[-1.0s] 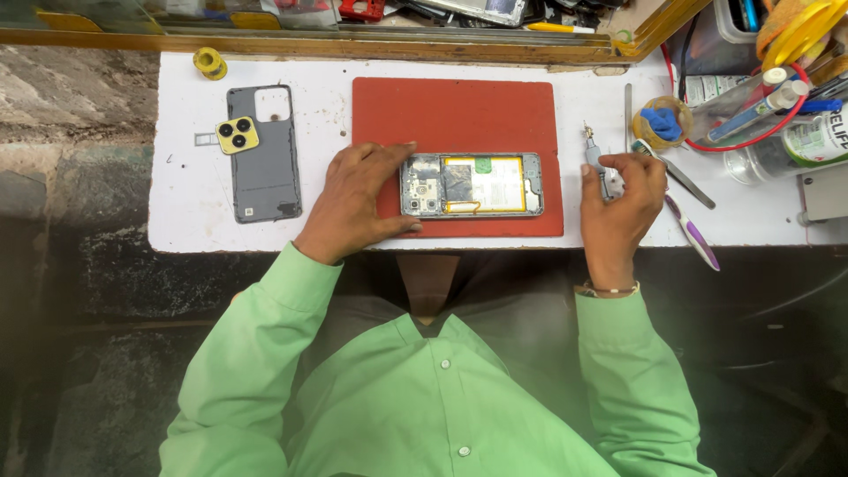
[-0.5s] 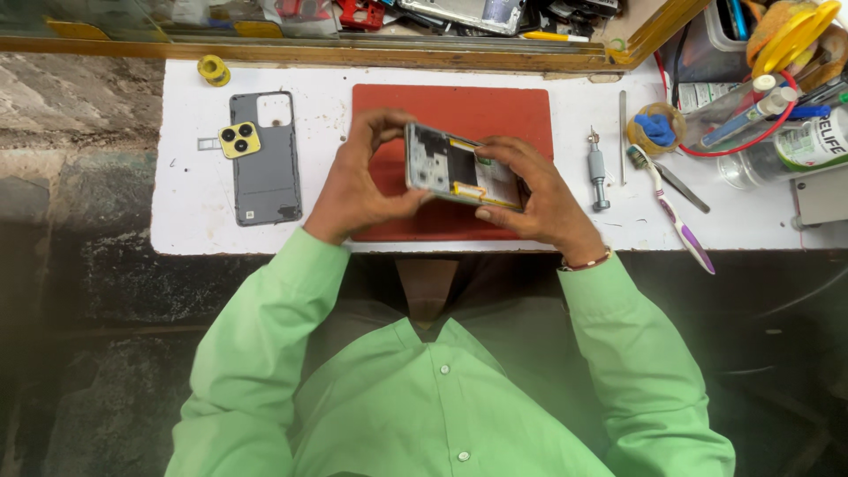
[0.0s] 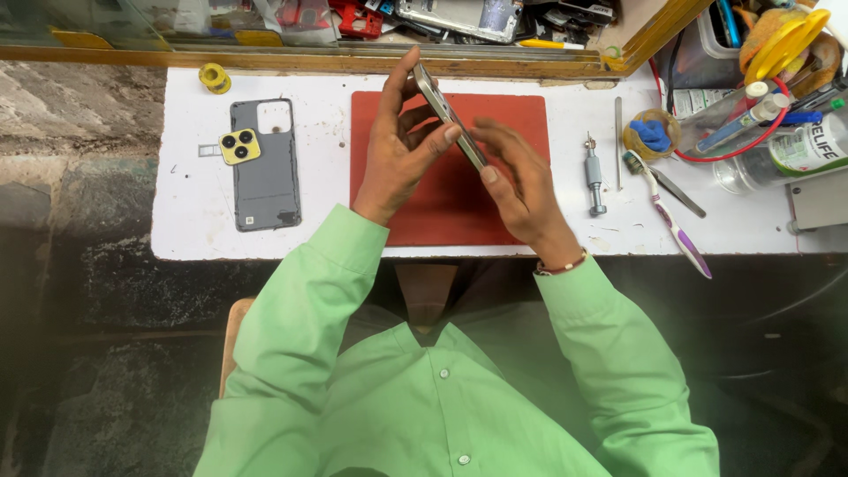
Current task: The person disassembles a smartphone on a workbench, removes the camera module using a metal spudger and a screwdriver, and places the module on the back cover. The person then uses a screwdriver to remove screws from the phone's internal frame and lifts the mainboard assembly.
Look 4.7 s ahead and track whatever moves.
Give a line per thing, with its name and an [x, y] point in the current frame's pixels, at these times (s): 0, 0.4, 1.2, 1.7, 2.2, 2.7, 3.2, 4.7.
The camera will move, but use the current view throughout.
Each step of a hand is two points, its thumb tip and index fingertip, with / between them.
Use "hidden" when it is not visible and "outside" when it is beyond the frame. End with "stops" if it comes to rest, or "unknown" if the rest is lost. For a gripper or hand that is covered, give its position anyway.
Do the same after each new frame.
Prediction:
opened smartphone body: [452, 119] [450, 122] [448, 130] [446, 131] [430, 124] [429, 122] [429, 122] [462, 172]
grey phone midframe: [454, 119] [452, 122] [451, 128] [450, 128] [432, 120] [431, 118] [431, 119] hidden
left hand: [456, 132]/[411, 50] [444, 118]/[390, 51] [473, 160]/[384, 58] [478, 163]/[389, 60] [473, 153]/[385, 64] [470, 149]/[385, 68] [475, 155]/[383, 68] [495, 194]/[403, 86]
right hand: [483, 170]/[478, 132] [495, 181]/[493, 163] [509, 189]/[497, 161] [495, 177]/[493, 148] [443, 127]/[438, 110] [440, 127]/[436, 112] [440, 127]/[436, 113] [404, 108]/[433, 103]

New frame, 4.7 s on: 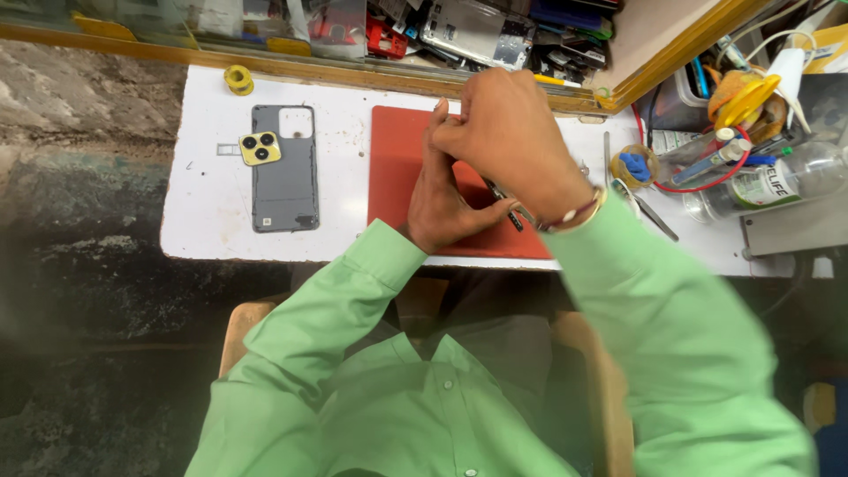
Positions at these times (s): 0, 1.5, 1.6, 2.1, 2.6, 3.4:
opened smartphone body: [490, 186] [474, 170] [473, 168] [472, 166] [450, 173] [465, 163]
grey phone midframe: hidden [504, 158] [504, 157] [518, 165] [479, 173] [500, 166]
left hand: [515, 208]/[441, 104] [497, 209]/[433, 90] [497, 209]/[432, 89] [497, 207]/[434, 89] [470, 208]/[422, 115] [505, 192]/[452, 97]
right hand: [445, 124]/[471, 121] [485, 87]/[476, 92] [491, 84]/[481, 90] [496, 85]/[484, 95] [449, 107]/[439, 119] [490, 87]/[490, 86]

